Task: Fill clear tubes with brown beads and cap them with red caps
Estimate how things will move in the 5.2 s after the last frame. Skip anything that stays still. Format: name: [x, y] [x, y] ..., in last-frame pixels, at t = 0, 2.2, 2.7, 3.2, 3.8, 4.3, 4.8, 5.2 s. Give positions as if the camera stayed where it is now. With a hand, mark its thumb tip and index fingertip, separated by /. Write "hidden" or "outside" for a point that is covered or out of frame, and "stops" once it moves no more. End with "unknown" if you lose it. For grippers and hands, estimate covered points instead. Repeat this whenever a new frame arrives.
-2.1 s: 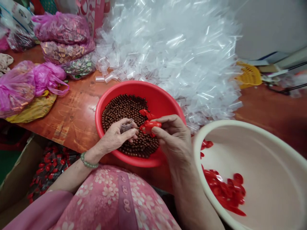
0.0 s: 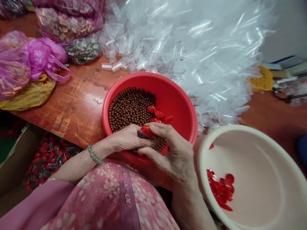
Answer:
bunch of empty clear tubes: hidden hidden hidden [166, 69] [167, 65] [181, 36] [162, 75] [144, 97]
left hand: [160, 147]/[149, 146] [66, 118]/[65, 112] unknown

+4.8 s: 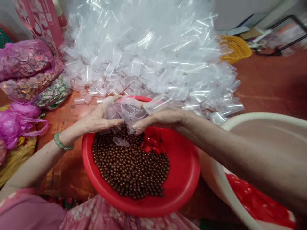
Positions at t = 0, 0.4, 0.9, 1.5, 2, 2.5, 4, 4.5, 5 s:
bunch of empty clear tubes: [126, 112] [124, 128] [124, 133] [123, 131] [119, 132] [121, 126] [128, 127] stops
clear plastic tube: hidden hidden hidden hidden [86, 146] [76, 157] hidden [113, 167] [116, 169]
left hand: [124, 123]/[124, 97] [122, 127]/[124, 116] [119, 130]/[117, 130] [109, 141]/[112, 130] [88, 147]/[91, 131] [72, 159]/[78, 142] [96, 163]/[101, 145] [105, 173]/[103, 145] [122, 178]/[123, 160]
right hand: [131, 128]/[120, 109] [130, 134]/[123, 123] [127, 133]/[123, 126] [121, 154]/[118, 153] [108, 162]/[98, 151] [113, 150]/[111, 147] [128, 153]/[126, 155] [115, 175]/[107, 164] [123, 176]/[116, 175]

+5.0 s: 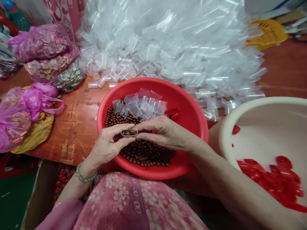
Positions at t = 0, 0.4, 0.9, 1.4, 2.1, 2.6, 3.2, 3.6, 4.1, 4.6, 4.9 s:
clear plastic tube: [129, 133] [132, 133] [132, 133] [128, 135] [129, 127] [127, 125] [122, 123] [119, 122] [121, 123] [123, 124] [128, 125]
red cap: hidden hidden hidden hidden hidden [178, 112] [152, 122] [142, 122] [142, 122] [136, 129] [137, 113]
left hand: [135, 139]/[136, 127] [137, 139]/[141, 134] [135, 139]/[140, 137] [137, 141]/[141, 136] [136, 132]/[136, 123] [136, 134]/[135, 118] [137, 129]/[128, 118] [134, 128]/[124, 116] [134, 127]/[127, 117] [135, 129]/[130, 119] [137, 130]/[138, 124]
right hand: [136, 138]/[129, 139] [138, 140]/[133, 132] [134, 138]/[137, 137] [175, 121]/[170, 120] [158, 130]/[158, 131] [172, 116]/[171, 110] [153, 122]/[151, 119] [139, 127]/[138, 112] [143, 122]/[142, 117] [137, 134]/[134, 125] [139, 118]/[137, 106]

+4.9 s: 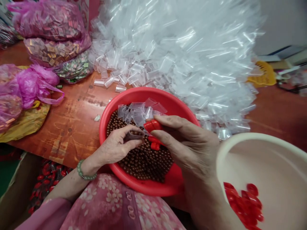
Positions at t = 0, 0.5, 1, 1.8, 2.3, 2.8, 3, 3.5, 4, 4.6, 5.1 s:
clear plastic tube: [135, 135] [133, 137] [130, 134] [129, 138] [48, 187] hidden hidden hidden hidden hidden hidden
red cap: [152, 126] [139, 129] [133, 127] [126, 127] [48, 180] hidden hidden hidden hidden hidden hidden
clear plastic tube: hidden hidden hidden hidden hidden hidden hidden [130, 117] [130, 123] [129, 136] [127, 129]
left hand: [144, 142]/[146, 136] [142, 142]/[149, 139] [147, 140]/[139, 141] [138, 132]/[143, 132] [51, 174]/[53, 175] [58, 174]/[58, 172] [75, 159]/[78, 151] [119, 124]/[126, 121] [117, 124]/[125, 119] [133, 143]/[137, 122] [135, 137]/[136, 129]
right hand: [152, 131]/[154, 119] [140, 133]/[133, 127] [124, 147]/[127, 119] [122, 149]/[121, 119] [140, 129]/[137, 127] [135, 122]/[136, 114] [135, 122]/[136, 117] [135, 131]/[130, 126] [127, 141]/[117, 135] [134, 146]/[124, 136] [138, 145]/[137, 142]

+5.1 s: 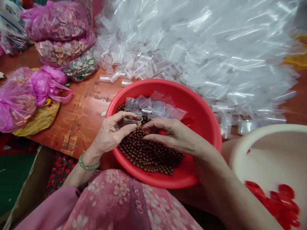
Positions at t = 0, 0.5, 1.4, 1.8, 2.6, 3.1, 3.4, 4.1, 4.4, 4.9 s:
clear plastic tube: [130, 121] [126, 117] [134, 128] [135, 124] [132, 124] [138, 133] [136, 131] [141, 133] [142, 131] [144, 130]
red cap: hidden hidden hidden hidden [165, 141] [148, 142] [150, 141] [166, 123] [164, 123] [162, 119]
left hand: [139, 128]/[140, 121] [136, 120]/[133, 115] [148, 134]/[143, 125] [146, 133]/[145, 120] [148, 137]/[144, 119] [163, 148]/[151, 128] [159, 148]/[151, 128] [156, 141]/[160, 130] [157, 137]/[152, 136] [158, 138]/[158, 133]
right hand: [143, 137]/[142, 135] [144, 146]/[144, 148] [181, 132]/[176, 133] [174, 139]/[171, 134] [159, 146]/[159, 142] [148, 147]/[149, 139] [152, 143]/[152, 136] [168, 127]/[168, 118] [167, 126]/[165, 117] [163, 122]/[162, 113]

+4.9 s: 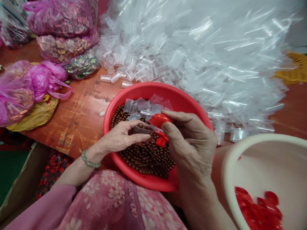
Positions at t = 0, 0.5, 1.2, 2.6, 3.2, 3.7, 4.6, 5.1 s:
clear plastic tube: [142, 130] [141, 129] [139, 131] [138, 128] [139, 129] [138, 130] [130, 144] hidden
red cap: [160, 121] [156, 120] [148, 124] [147, 122] [146, 122] [143, 123] [133, 131] hidden
left hand: [156, 139]/[155, 134] [153, 136]/[153, 133] [152, 139]/[155, 135] [148, 133]/[146, 134] [148, 134]/[145, 136] [147, 134]/[143, 137] [137, 120]/[146, 135] unknown
right hand: [161, 124]/[161, 114] [157, 124]/[158, 114] [150, 128]/[147, 119] [150, 128]/[150, 120] [148, 127]/[146, 121] [145, 128]/[143, 123] [126, 143]/[133, 124] [114, 169]/[107, 151]

